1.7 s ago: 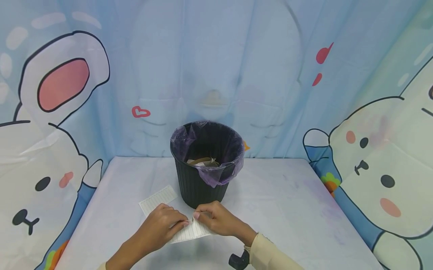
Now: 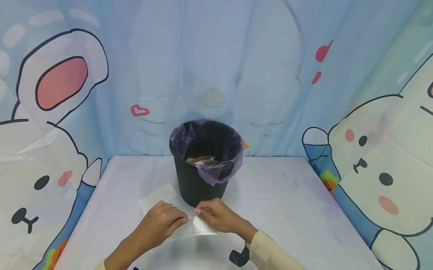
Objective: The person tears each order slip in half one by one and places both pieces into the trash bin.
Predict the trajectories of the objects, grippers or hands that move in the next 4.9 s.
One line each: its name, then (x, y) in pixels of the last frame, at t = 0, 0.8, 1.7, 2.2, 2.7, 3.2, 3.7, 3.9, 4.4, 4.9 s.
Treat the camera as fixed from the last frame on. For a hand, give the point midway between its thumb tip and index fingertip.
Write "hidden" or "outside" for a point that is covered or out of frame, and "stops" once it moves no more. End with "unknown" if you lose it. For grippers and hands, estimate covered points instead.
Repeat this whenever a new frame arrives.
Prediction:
white lined paper order slip: (194, 227) (193, 226) (192, 225) (192, 224) (192, 224) (191, 223) (192, 222) (192, 222) (191, 222) (183, 227)

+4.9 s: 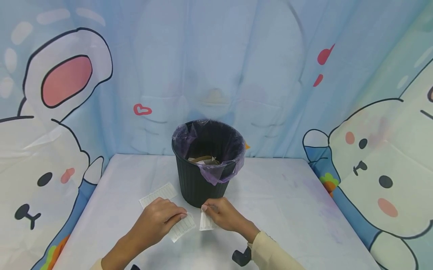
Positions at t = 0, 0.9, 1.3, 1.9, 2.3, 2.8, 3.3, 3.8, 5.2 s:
white lined paper order slip: (184, 226) (184, 160) (189, 146) (192, 149) (194, 151) hidden hidden hidden hidden
white lined paper order slip: (158, 195) (158, 195) (158, 195) (158, 195) (158, 195) (158, 195) (158, 195) (162, 196) (162, 206)
left hand: (200, 212) (196, 148) (201, 134) (206, 139) (208, 139) (203, 141) (177, 161) (166, 193) (171, 199)
right hand: (215, 208) (234, 153) (232, 127) (226, 132) (227, 133) (243, 130) (273, 143) (275, 172) (234, 207)

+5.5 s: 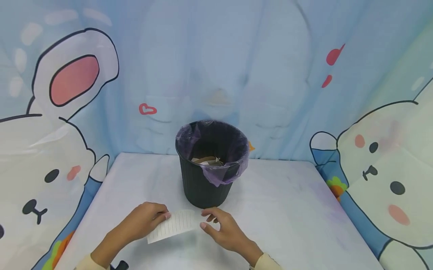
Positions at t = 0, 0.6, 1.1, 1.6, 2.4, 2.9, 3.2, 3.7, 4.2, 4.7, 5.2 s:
white lined paper order slip: (173, 225) (183, 236) (189, 233) (192, 230) stops
left hand: (183, 215) (197, 224) (201, 219) (203, 217) (203, 218) (203, 218) (203, 219) (202, 219) (203, 221) stops
right hand: (214, 216) (203, 219) (208, 216) (209, 214) (209, 213) (209, 212) (209, 213) (210, 212) (211, 211) stops

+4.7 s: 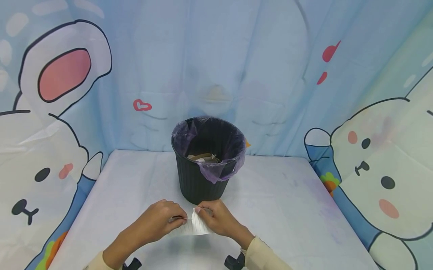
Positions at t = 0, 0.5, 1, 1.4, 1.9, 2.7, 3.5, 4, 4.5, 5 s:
white lined paper order slip: (191, 227) (191, 227) (192, 225) (193, 225) (192, 224) (192, 224) (192, 224) (192, 224) (183, 221) (191, 178)
left hand: (200, 219) (200, 221) (201, 219) (202, 219) (201, 219) (201, 219) (201, 219) (201, 219) (202, 212) (204, 171)
right hand: (208, 209) (210, 211) (210, 207) (211, 207) (211, 206) (212, 207) (212, 209) (213, 208) (220, 202) (233, 176)

